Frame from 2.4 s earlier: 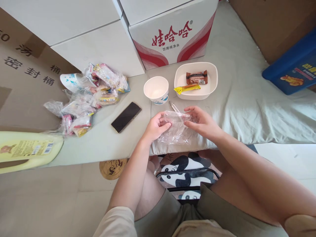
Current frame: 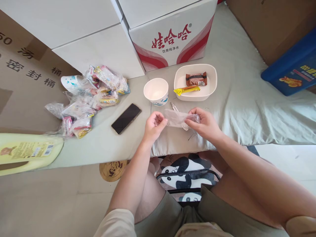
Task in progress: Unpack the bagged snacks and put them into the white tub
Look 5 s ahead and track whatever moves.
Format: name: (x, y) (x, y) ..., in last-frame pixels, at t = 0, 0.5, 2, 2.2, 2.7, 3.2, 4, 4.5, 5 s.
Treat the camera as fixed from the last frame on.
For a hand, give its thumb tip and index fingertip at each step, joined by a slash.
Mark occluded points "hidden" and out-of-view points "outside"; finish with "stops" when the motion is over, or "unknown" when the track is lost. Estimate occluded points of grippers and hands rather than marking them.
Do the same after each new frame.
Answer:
clear plastic bag: (179, 119) (178, 126) (185, 73) stops
white utility knife: (176, 110) (176, 110) (176, 110) (176, 110) (176, 110) (176, 110) (185, 117) (194, 98) (192, 111)
clear plastic snack bag: (105, 99) (105, 99) (105, 99) (105, 99) (105, 99) (110, 93) (157, 123) (170, 110) (176, 114)
wrapped golden pastry: hidden hidden hidden hidden hidden hidden (148, 124) (163, 116) (173, 122)
yellow wrapped snack bar: hidden hidden hidden hidden hidden hidden hidden (169, 109) (181, 110)
left hand: (171, 121)/(164, 118) (175, 128)/(172, 125) (122, 113)/(124, 116) (113, 120)/(116, 122) (106, 116)/(107, 118) (114, 103)/(112, 99) (138, 112)/(152, 111) (158, 106)/(167, 106) (182, 131)/(177, 109)
right hand: (184, 122)/(189, 117) (179, 127)/(181, 119) (186, 124)/(192, 129) (184, 120)/(187, 126) (180, 123)/(182, 127) (183, 123)/(184, 128) (183, 125)/(178, 119) (175, 122)/(183, 121) (178, 120)/(189, 125)

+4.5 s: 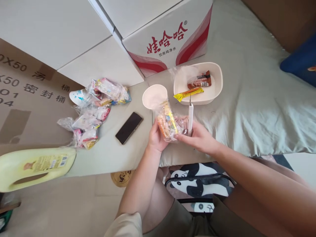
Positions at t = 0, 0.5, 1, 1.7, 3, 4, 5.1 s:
white utility knife: (191, 117) (196, 123) (189, 122) (182, 121) hidden hidden (184, 125)
clear plastic snack bag: (169, 122) (177, 125) (174, 134) (169, 136) (177, 132) (163, 138) (169, 159)
wrapped golden pastry: (164, 127) (175, 132) (167, 128) hidden hidden (195, 117) (189, 73)
yellow wrapped snack bar: (169, 118) (183, 118) (175, 133) (168, 130) (187, 134) (189, 126) (188, 84)
left hand: (157, 117)/(169, 114) (185, 144)/(180, 117) (164, 136)/(157, 118) (173, 138)/(164, 122) (158, 123)/(162, 122) (127, 125)/(125, 131) (153, 123)/(156, 132)
right hand: (177, 134)/(187, 131) (181, 130)/(193, 135) unknown

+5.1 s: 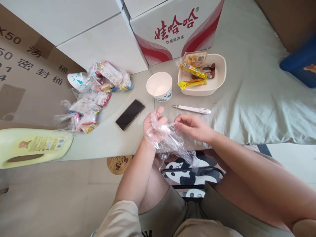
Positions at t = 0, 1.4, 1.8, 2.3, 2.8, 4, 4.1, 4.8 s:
clear plastic snack bag: (170, 140) (174, 128) (175, 128) (177, 126) (177, 129) stops
left hand: (156, 108)/(158, 116) (145, 110)/(144, 106) (154, 115)/(153, 113) (152, 115)/(153, 115) (154, 113)/(152, 116) (150, 111)/(149, 116) (151, 112)/(150, 117) (161, 118)/(159, 122)
right hand: (174, 126)/(175, 125) (197, 109)/(190, 110) (192, 116)/(188, 115) (198, 110)/(194, 111) (201, 106)/(201, 107) (198, 113)/(198, 118) (197, 113)/(197, 118) (191, 121)/(190, 124)

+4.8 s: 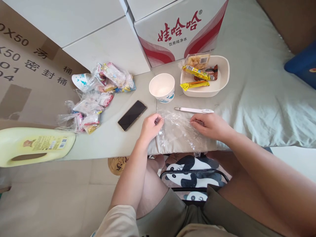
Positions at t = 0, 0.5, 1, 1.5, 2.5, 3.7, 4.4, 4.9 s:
clear plastic snack bag: (178, 130) (173, 131) (173, 121) (192, 128) (182, 125) (177, 135) (183, 129) hidden
left hand: (163, 119)/(161, 123) (151, 111)/(149, 116) (143, 105)/(142, 112) (155, 115)/(149, 111) (172, 118)/(156, 100) (162, 129)/(158, 125) (184, 132)/(178, 121) (160, 83)/(158, 79)
right hand: (193, 123)/(192, 125) (197, 117)/(199, 122) (197, 111)/(203, 112) (216, 94)/(196, 111) (190, 115)/(191, 104) (188, 125)/(187, 122) (189, 131)/(182, 114) (197, 114)/(194, 116)

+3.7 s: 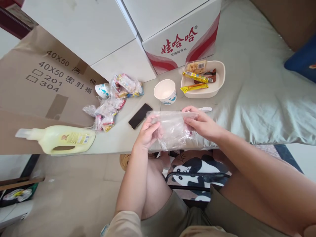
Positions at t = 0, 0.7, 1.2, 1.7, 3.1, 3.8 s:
clear plastic bag: hidden hidden hidden hidden (173, 109) (162, 92)
clear plastic snack bag: (174, 130) (179, 124) hidden hidden hidden hidden
wrapped golden pastry: (196, 67) (196, 67) (196, 67) (196, 67) (171, 99) hidden
left hand: (162, 125)/(160, 122) (179, 126)/(177, 119) (163, 87)/(161, 84) unknown
right hand: (182, 120)/(183, 118) (182, 125)/(177, 112) (192, 112)/(190, 113) (194, 108)/(191, 110) (183, 101)/(185, 91) unknown

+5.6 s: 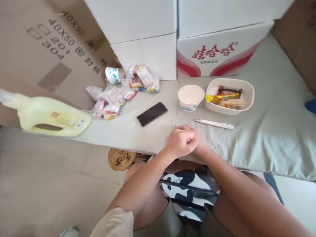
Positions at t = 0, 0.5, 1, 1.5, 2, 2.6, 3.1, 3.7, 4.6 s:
white utility knife: (214, 123) (214, 123) (214, 123) (214, 123) (214, 123) (221, 122) (200, 120) (216, 124) (216, 124)
clear bag with white-pink snack: (145, 76) (145, 76) (138, 77) (185, 123) (204, 136) (200, 118) (179, 116) (185, 120) (196, 121)
left hand: (197, 137)/(186, 143) (168, 115)/(167, 124) (159, 118)/(155, 129) (160, 110)/(167, 115) (206, 135)/(204, 127) (203, 119)/(194, 107) (177, 119)/(172, 107) (188, 120)/(183, 116) (175, 117)/(175, 117)
right hand: (182, 138)/(180, 137) (161, 105)/(160, 102) (127, 78)/(132, 80) unknown

